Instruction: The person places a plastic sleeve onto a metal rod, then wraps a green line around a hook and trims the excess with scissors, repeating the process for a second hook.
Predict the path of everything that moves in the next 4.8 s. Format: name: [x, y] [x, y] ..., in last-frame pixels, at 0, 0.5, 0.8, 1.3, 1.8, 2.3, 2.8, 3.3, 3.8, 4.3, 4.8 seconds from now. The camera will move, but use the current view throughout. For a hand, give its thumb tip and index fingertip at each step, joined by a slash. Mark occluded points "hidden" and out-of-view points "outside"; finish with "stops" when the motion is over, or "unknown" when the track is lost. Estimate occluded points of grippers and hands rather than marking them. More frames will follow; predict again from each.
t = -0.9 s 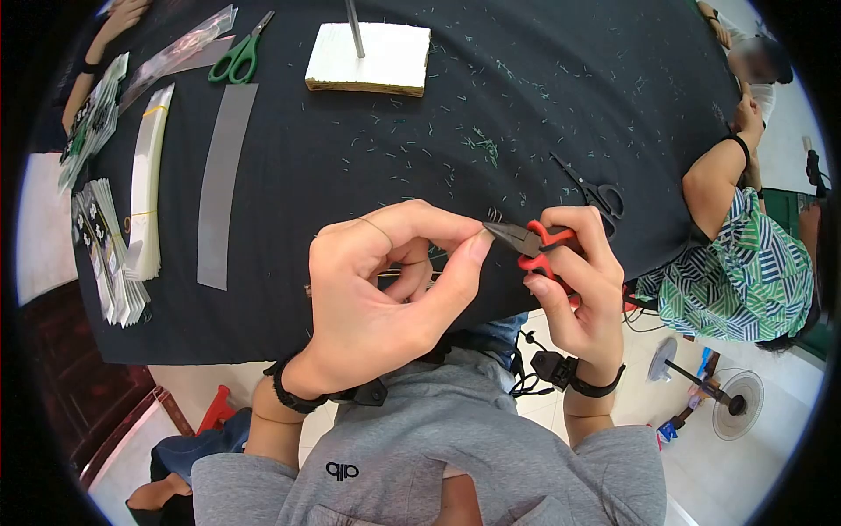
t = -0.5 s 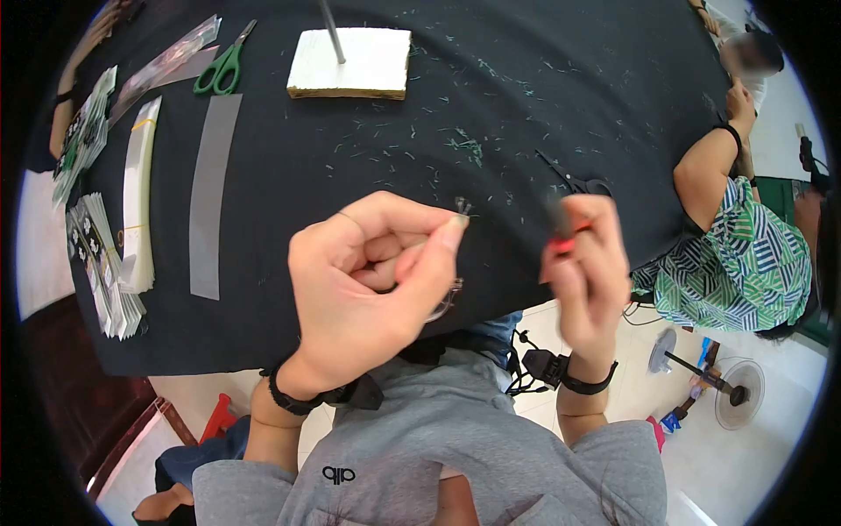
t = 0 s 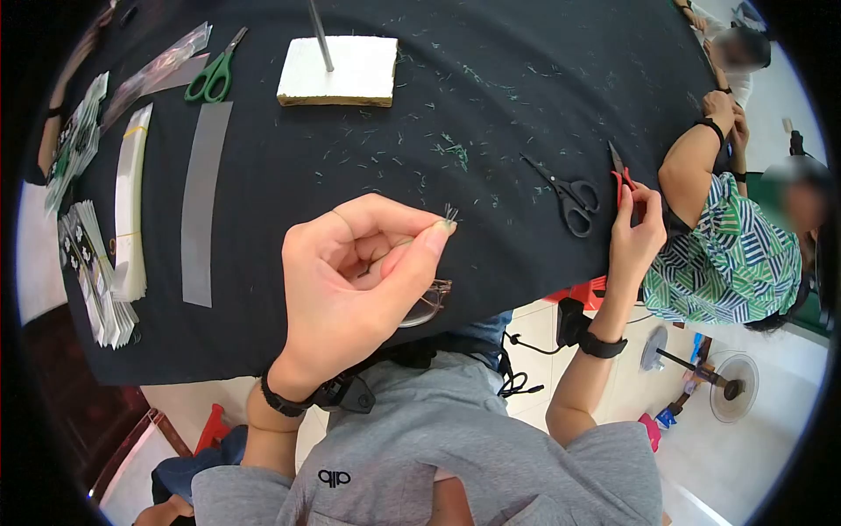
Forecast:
black scissors: [562, 192] [564, 190] [589, 192] [571, 172] [518, 199] [519, 211] [524, 204] [536, 214] [490, 231] [485, 230] [483, 229]
hook with green line: [449, 220] [443, 216] [438, 210] [453, 220] [491, 251] [490, 260] [480, 245] [456, 213] [454, 219] stops
left hand: [436, 235]/[440, 228] [428, 231]/[433, 224] [422, 228]/[426, 221] [433, 241]/[438, 221] [452, 262]/[464, 253] [456, 277]/[464, 271] [450, 262]/[460, 259] [439, 234]/[446, 218] [436, 238]/[438, 219] [429, 242]/[433, 231] [436, 234]/[436, 229]
right hand: [629, 188]/[633, 196] [581, 214]/[588, 196] [581, 207]/[595, 185] [534, 216]/[586, 155] [512, 237]/[547, 172] [512, 249]/[558, 181] [518, 239]/[561, 175] [495, 261]/[552, 212] [470, 281]/[520, 229] [472, 280]/[521, 242] [467, 272]/[526, 249]

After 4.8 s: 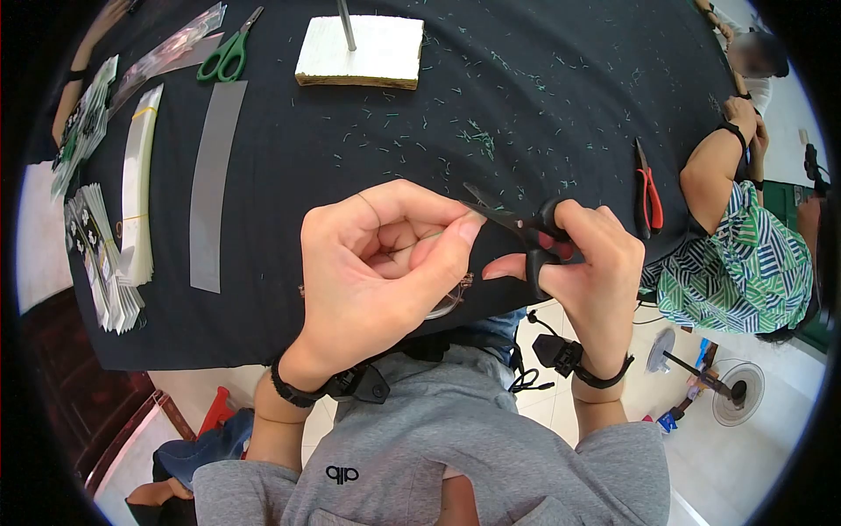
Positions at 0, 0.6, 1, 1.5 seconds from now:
black scissors: [527, 227] [525, 227] [522, 230] [554, 224]
right hand: [493, 267]/[554, 247] [488, 280]/[544, 218] [490, 276]/[548, 233] [515, 260]/[569, 225]

